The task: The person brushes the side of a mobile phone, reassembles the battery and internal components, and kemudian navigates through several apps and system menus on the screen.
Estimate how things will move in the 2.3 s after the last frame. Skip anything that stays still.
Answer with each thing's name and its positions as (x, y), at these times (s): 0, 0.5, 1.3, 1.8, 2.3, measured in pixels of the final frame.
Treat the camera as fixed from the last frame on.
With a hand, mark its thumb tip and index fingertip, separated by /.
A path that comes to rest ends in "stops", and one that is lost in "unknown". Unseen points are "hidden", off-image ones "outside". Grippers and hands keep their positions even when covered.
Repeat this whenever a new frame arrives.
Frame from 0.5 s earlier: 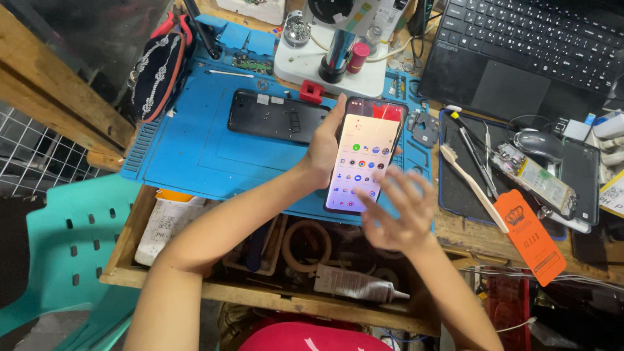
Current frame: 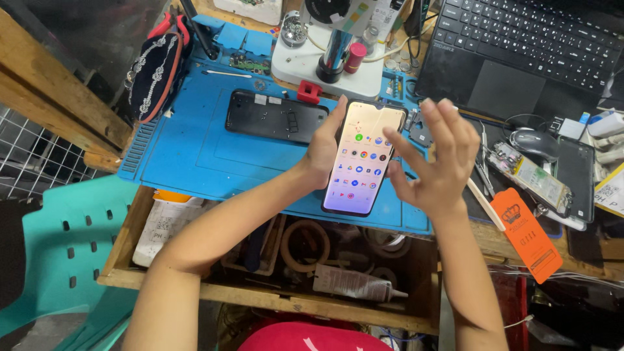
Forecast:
left hand: (341, 98)/(387, 113) (345, 98)/(395, 122) (347, 105)/(392, 125) (343, 99)/(391, 120) (353, 102)/(401, 127)
right hand: (391, 159)/(388, 134) (366, 199)/(354, 177) (386, 156)/(388, 121) (351, 233)/(338, 212) (409, 173)/(408, 140)

